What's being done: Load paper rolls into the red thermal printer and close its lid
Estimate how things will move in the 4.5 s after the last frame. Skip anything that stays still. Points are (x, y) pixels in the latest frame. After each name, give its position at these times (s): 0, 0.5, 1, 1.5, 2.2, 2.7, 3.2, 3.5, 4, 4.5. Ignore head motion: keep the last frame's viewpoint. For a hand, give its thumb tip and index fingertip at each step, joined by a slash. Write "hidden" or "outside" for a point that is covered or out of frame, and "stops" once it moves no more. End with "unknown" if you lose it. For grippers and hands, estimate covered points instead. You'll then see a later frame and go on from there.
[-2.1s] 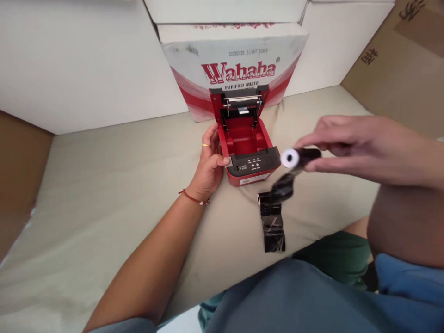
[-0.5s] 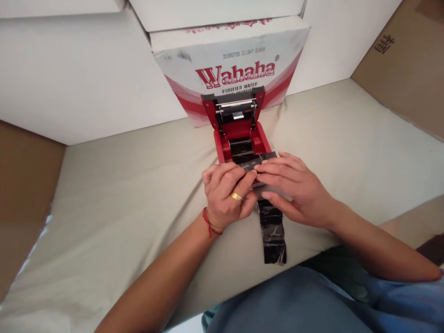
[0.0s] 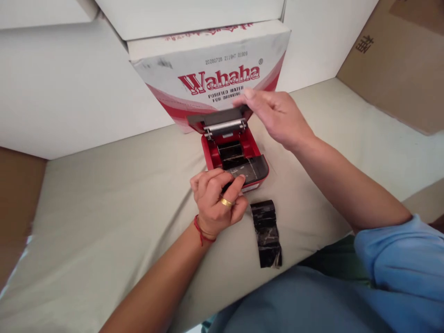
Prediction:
black paper roll with white core: (230, 151) (234, 172) (234, 172) (234, 172) (231, 156) (233, 148) (319, 173) (305, 202) (300, 187) (300, 187)
black paper roll with white core: (263, 211) (263, 211) (263, 211) (263, 211) (263, 211) (263, 211) (263, 211) (263, 211) (267, 228) (239, 149)
left hand: (236, 191)/(251, 177) (203, 163)/(177, 133) (213, 164)/(200, 132) (213, 175)/(195, 131) (215, 178)/(202, 135) (217, 174)/(205, 135) stops
right hand: (233, 94)/(230, 109) (255, 164)/(238, 156) (254, 171)/(238, 161) (256, 203)/(239, 195) (239, 142)/(240, 152) (239, 150)/(237, 146) (317, 180)/(323, 168) (281, 188)/(280, 190) (271, 229)/(263, 227) (241, 149)/(239, 147)

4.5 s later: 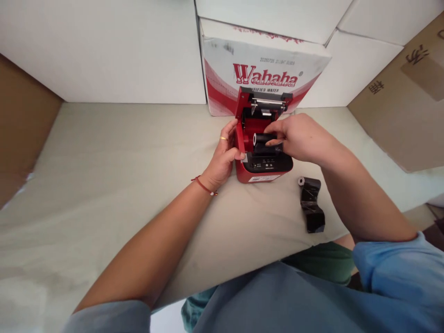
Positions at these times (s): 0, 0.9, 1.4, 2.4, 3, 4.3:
black paper roll with white core: (265, 142) (256, 143) (260, 142) (262, 162) (261, 152) (256, 150)
left hand: (243, 157)/(237, 121) (243, 157)/(237, 121) (251, 166)/(262, 150) (259, 175)/(276, 169) (242, 146)/(226, 108) (245, 159)/(239, 125)
right hand: (268, 142)/(263, 140) (262, 171)/(249, 158) (271, 190)/(259, 167) (288, 144)/(270, 143) (282, 152)/(265, 145) (255, 134)/(260, 141)

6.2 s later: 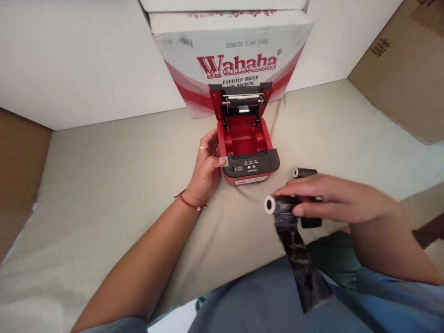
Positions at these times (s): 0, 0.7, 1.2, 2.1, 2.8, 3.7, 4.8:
black paper roll with white core: (305, 175) (304, 178) (308, 190) (246, 146) (242, 144) (244, 142) (246, 161)
black paper roll with white core: (282, 205) (262, 204) stops
left hand: (224, 161)/(218, 131) (223, 159)/(219, 131) (224, 160)/(219, 131) (225, 161)/(220, 130) (220, 157)/(213, 132) (242, 179)/(258, 172) (218, 154)/(219, 135)
right hand: (291, 214)/(271, 208) (307, 175)/(299, 172) (308, 190)/(297, 185) (244, 135)/(237, 130) (258, 185)/(241, 173) (269, 88)/(250, 96) (262, 175)/(245, 169)

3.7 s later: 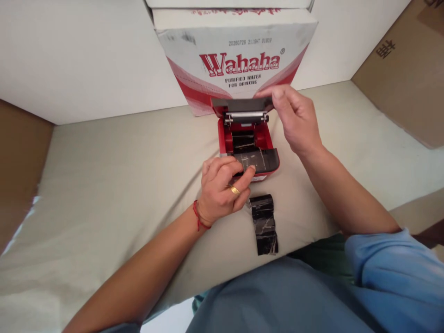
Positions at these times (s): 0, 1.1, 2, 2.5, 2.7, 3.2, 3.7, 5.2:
black paper roll with white core: (243, 142) (246, 161) (243, 146) (243, 141) (243, 141) (244, 137) (304, 174) (284, 198)
black paper roll with white core: (262, 203) (262, 203) (262, 203) (262, 203) (262, 203) (262, 203) (262, 203) (244, 135)
left hand: (241, 179)/(257, 172) (218, 153)/(219, 134) (224, 152)/(204, 122) (214, 146)/(203, 149) (209, 139)/(211, 142) (199, 139)/(205, 138) (192, 137)/(198, 133) (212, 156)/(204, 159)
right hand: (270, 88)/(250, 95) (261, 175)/(244, 169) (261, 163)/(248, 166) (236, 135)/(242, 137) (235, 136)/(241, 136) (243, 141)/(241, 133) (302, 175)/(301, 173) (237, 136)/(244, 133)

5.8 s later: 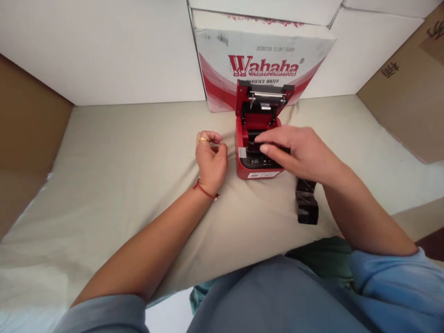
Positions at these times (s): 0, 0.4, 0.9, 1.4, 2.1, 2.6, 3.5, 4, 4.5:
black paper roll with white core: (259, 140) (262, 139) (261, 139) (260, 154) (266, 145) (264, 155) (254, 142) (285, 137) (263, 199)
left hand: (223, 143)/(218, 140) (255, 173)/(268, 162) (255, 174)/(267, 167) (255, 172)/(269, 168) (242, 149)/(245, 144) (241, 154)/(227, 111) (242, 154)/(236, 125) stops
right hand: (261, 147)/(250, 146) (274, 184)/(257, 165) (299, 83)/(285, 68) (293, 133)/(272, 132) (291, 145)/(272, 141) (290, 174)/(275, 168) (246, 134)/(254, 138) (284, 156)/(284, 140) (272, 191)/(266, 187)

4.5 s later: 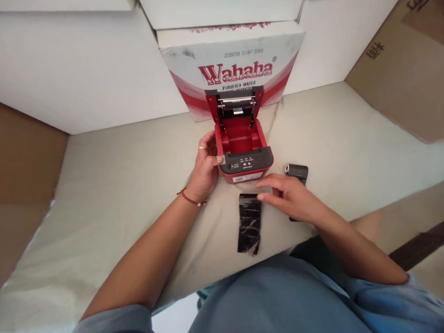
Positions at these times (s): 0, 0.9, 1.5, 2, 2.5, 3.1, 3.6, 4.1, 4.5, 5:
black paper roll with white core: (297, 173) (286, 173) (240, 141) (235, 146) (239, 142) (239, 141) (245, 158) (242, 157) stops
left hand: (221, 159)/(216, 132) (222, 159)/(216, 132) (223, 161)/(218, 131) (222, 160)/(218, 132) (231, 176)/(237, 157) (236, 175)/(250, 165) (236, 176)/(247, 165) (214, 160)/(220, 133) (222, 161)/(205, 128) (221, 158)/(201, 122)
right hand: (259, 193)/(254, 189) (284, 180)/(270, 168) (238, 130)/(238, 135) (238, 150)/(232, 151) (254, 177)/(240, 162) (267, 75)/(247, 79) (267, 144)/(251, 146) (265, 146)/(249, 146) (259, 169)/(244, 161) (258, 174)/(246, 164)

